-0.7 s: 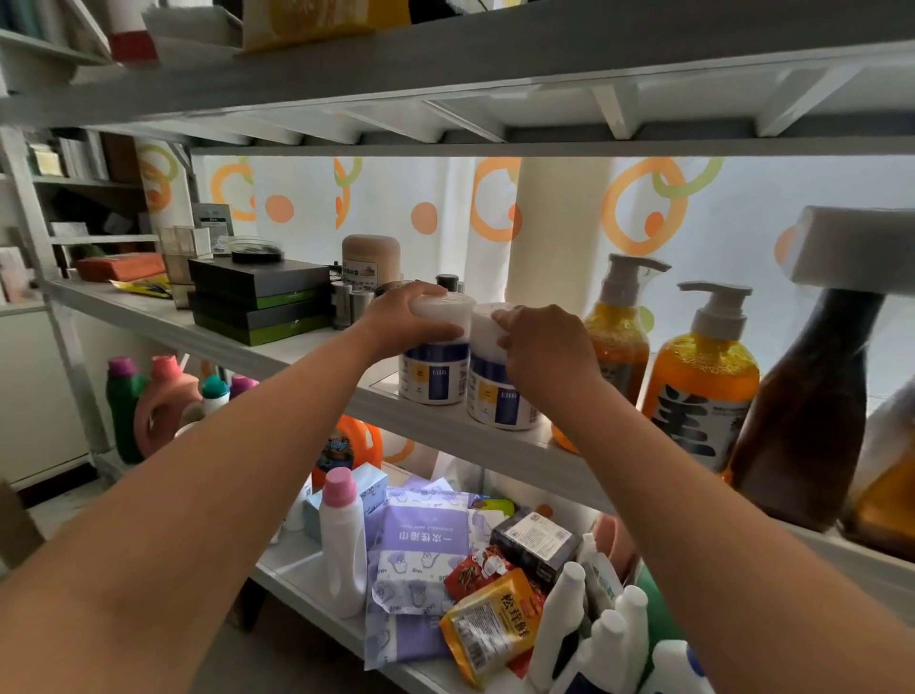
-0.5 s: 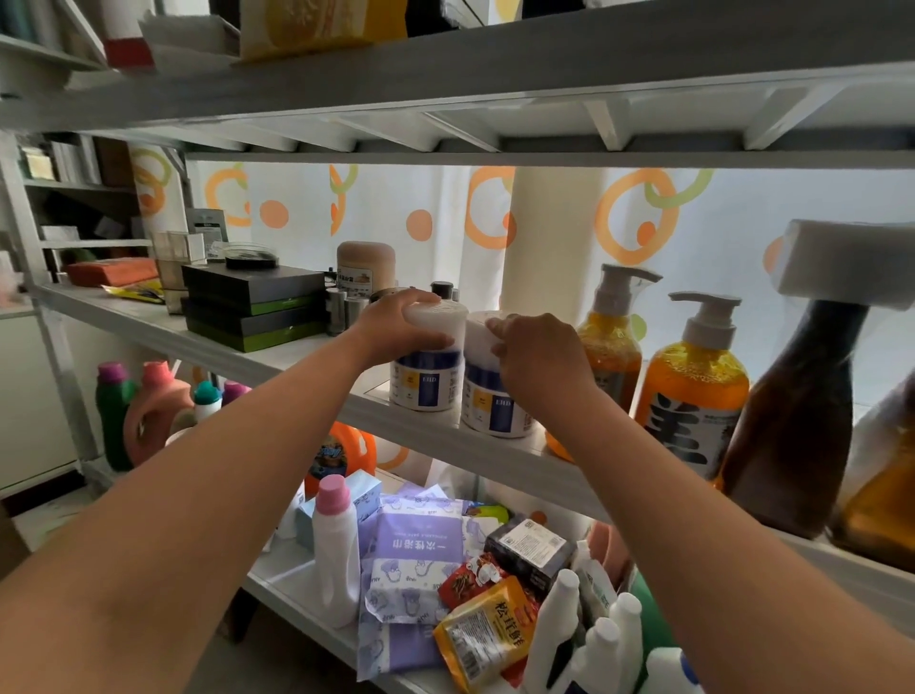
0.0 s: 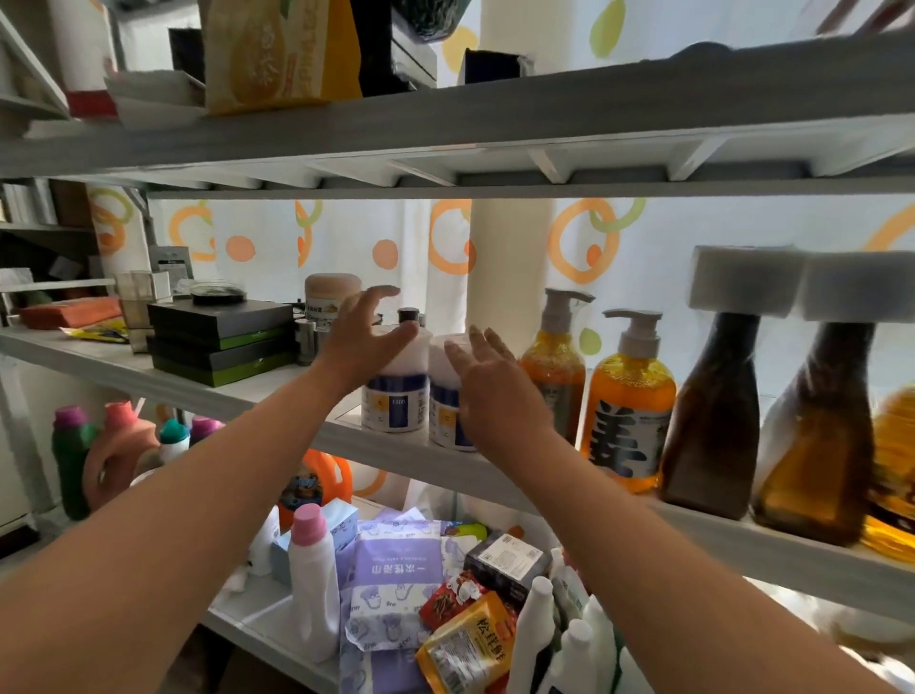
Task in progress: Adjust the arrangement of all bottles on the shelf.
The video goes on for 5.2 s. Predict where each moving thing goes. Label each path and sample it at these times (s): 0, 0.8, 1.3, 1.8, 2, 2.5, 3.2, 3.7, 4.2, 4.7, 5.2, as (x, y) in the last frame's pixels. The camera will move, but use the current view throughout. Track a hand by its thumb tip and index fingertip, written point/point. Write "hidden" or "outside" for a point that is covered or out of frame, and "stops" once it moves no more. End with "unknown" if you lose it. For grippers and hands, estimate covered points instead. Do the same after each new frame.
left hand: (422, 324)/(403, 293) (837, 425)/(817, 402) (893, 456)/(870, 390) (882, 455)/(864, 380) (876, 454)/(862, 381) outside/(901, 374) outside outside outside outside outside
right hand: (459, 383)/(448, 326) (852, 427)/(848, 389) outside outside outside outside outside outside outside outside outside

